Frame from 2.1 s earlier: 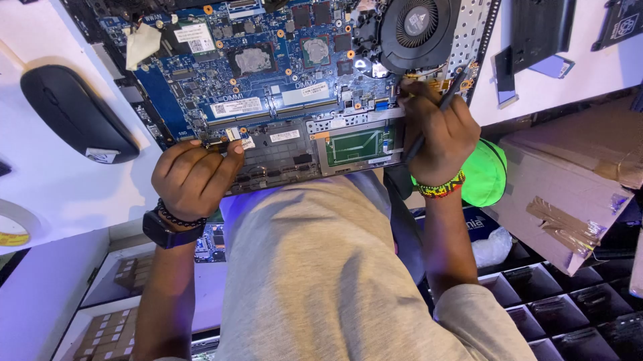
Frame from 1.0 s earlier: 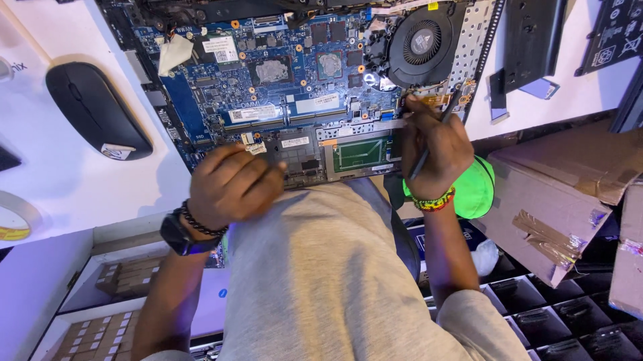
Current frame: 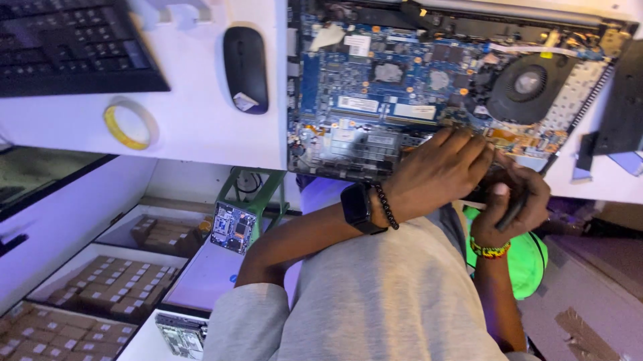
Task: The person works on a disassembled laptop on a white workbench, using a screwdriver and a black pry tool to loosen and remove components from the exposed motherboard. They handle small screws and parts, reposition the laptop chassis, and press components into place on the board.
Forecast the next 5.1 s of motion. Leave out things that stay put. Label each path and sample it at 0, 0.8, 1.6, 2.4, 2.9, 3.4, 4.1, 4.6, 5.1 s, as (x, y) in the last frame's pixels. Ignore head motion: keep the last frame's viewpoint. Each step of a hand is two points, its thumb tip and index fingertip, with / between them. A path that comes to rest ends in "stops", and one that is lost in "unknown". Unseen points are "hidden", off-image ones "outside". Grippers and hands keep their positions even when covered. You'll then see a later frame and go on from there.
black precision screwdriver: (522, 201) (354, 99) (412, 13) (543, 137) (514, 145) (462, 163) (415, 125) (419, 125) (438, 130)
cable wrapped in white tape: (327, 37) (327, 37) (327, 37) (322, 7) (332, 20) (336, 17) outside (350, 3) outside
left hand: (480, 166)/(487, 151) (313, 142)/(315, 132) (329, 106)/(342, 86) (335, 34)/(330, 8) (341, 32)/(336, 26) (355, 35)/(354, 12) (329, 32)/(356, 3) (329, 23)/(351, 18) (333, 34)/(363, 4)
right hand: (506, 187)/(517, 171) (319, 139)/(323, 102) (363, 30)/(366, 26) (504, 123)/(507, 130) (485, 123)/(489, 128) (443, 170)/(444, 124) (399, 142)/(408, 116) (404, 120)/(406, 110) (417, 127)/(418, 114)

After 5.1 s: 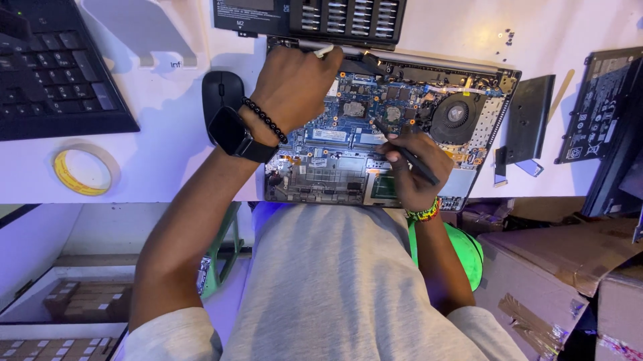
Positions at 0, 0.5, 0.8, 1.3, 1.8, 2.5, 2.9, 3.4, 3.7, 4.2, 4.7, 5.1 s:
black precision screwdriver: (407, 153) (409, 113) (429, 121) (460, 133) (496, 156) (447, 110) (498, 85) (504, 107) (498, 110) (507, 103) stops
cable wrapped in white tape: (323, 51) (319, 47) (322, 49) (304, 57) (298, 54) (300, 73) stops
left hand: (306, 80)/(331, 57) (309, 73)/(322, 75) (316, 73)/(323, 73) (320, 70)/(329, 63) (321, 88)/(317, 77) (410, 153)/(419, 146) (427, 141)/(428, 133) (423, 102)/(436, 84) (431, 91)/(433, 79) (440, 86)/(420, 92) (436, 87)/(435, 87) (434, 91)/(435, 82)
right hand: (392, 152)/(389, 142) (401, 117)/(398, 104) (421, 121)/(418, 109) (459, 136)/(456, 126) (498, 159)/(494, 150) (424, 117)/(434, 115) (461, 87)/(473, 97) (476, 108)/(484, 115) (474, 110)/(479, 115) (483, 103)/(490, 107) stops

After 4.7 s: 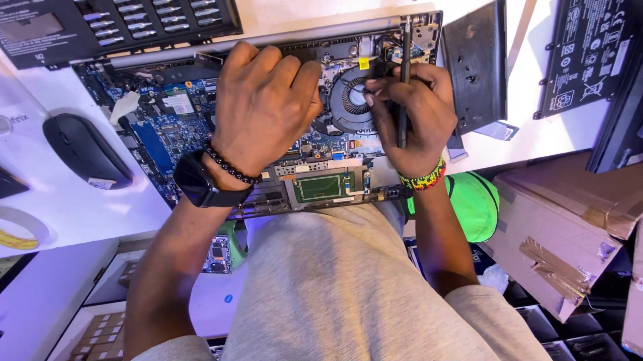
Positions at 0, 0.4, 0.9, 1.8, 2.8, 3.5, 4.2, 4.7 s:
black precision screwdriver: (404, 85) (405, 85) (405, 85) (406, 92) (380, 126) (390, 121) (397, 113) (393, 116)
left hand: (310, 76)/(305, 78) (316, 78)/(310, 67) (310, 77)/(301, 82) (344, 161)/(336, 132) (333, 143)/(338, 133) (354, 154)/(339, 133) (337, 162)/(343, 151) (349, 149)/(337, 129)
right hand: (372, 89)/(380, 96) (373, 90)/(379, 95) (373, 89)/(380, 99) (369, 94)/(381, 104) (336, 143)/(365, 125) (342, 139)/(371, 122) (350, 138)/(378, 111) (348, 144)/(376, 116)

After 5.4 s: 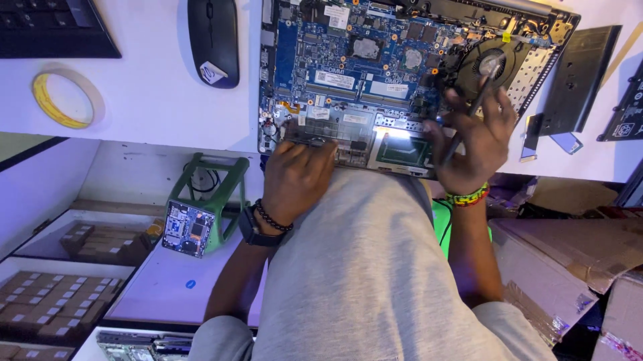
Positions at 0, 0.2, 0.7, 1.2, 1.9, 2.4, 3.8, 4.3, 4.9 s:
black precision screwdriver: (470, 112) (434, 105) (438, 123) (347, 115) (308, 93) (282, 115) (281, 115) (282, 121) hidden
left hand: (334, 152)/(335, 142) (297, 143)/(297, 139) (279, 148)/(280, 143) (283, 150)/(284, 145) (279, 151)/(279, 149) (283, 151)/(279, 150) (254, 151)/(254, 148) (254, 151)/(255, 149) (212, 164)/(226, 157)
right hand: (424, 121)/(445, 121) (395, 112)/(413, 112) (409, 111)/(414, 120) (307, 116)/(325, 119) (289, 103)/(296, 100) (274, 125)/(278, 115) (259, 118)/(270, 116) (260, 125)/(269, 120) (250, 144)/(250, 129)

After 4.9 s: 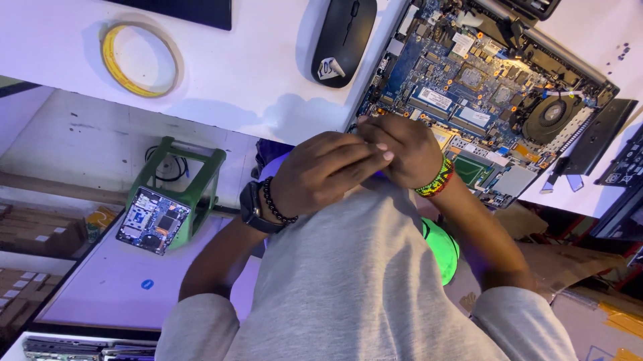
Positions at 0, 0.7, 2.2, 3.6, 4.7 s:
left hand: (368, 164)/(387, 158) (401, 157)/(391, 151) (392, 144)/(370, 153) (401, 140)/(364, 143) (633, 54)/(629, 50)
right hand: (368, 146)/(360, 131) (384, 136)/(376, 129) (369, 134)/(373, 106) (368, 133)/(370, 119) (571, 192)/(572, 188)

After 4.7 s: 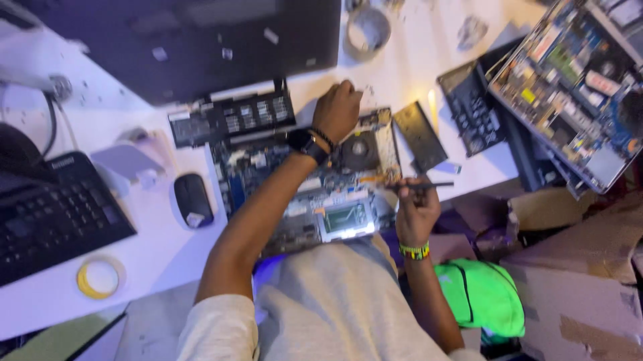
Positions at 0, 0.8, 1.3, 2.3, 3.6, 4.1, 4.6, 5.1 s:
black precision screwdriver: (420, 186) (315, 180) (227, 212) (221, 207) hidden hidden hidden (222, 185)
left hand: (359, 99)/(357, 98) (210, 193)/(210, 186) (215, 249)/(212, 244) (216, 247)/(212, 242) (207, 206)/(193, 206) (227, 212)/(203, 213) (219, 210)/(201, 205) (196, 201)/(184, 196)
right hand: (404, 187)/(411, 183) (304, 194)/(312, 169) (218, 213)/(226, 210) (211, 207)/(217, 207) (221, 203)/(215, 190) (229, 204)/(216, 187) (219, 201)/(222, 192) (221, 194)/(225, 193)

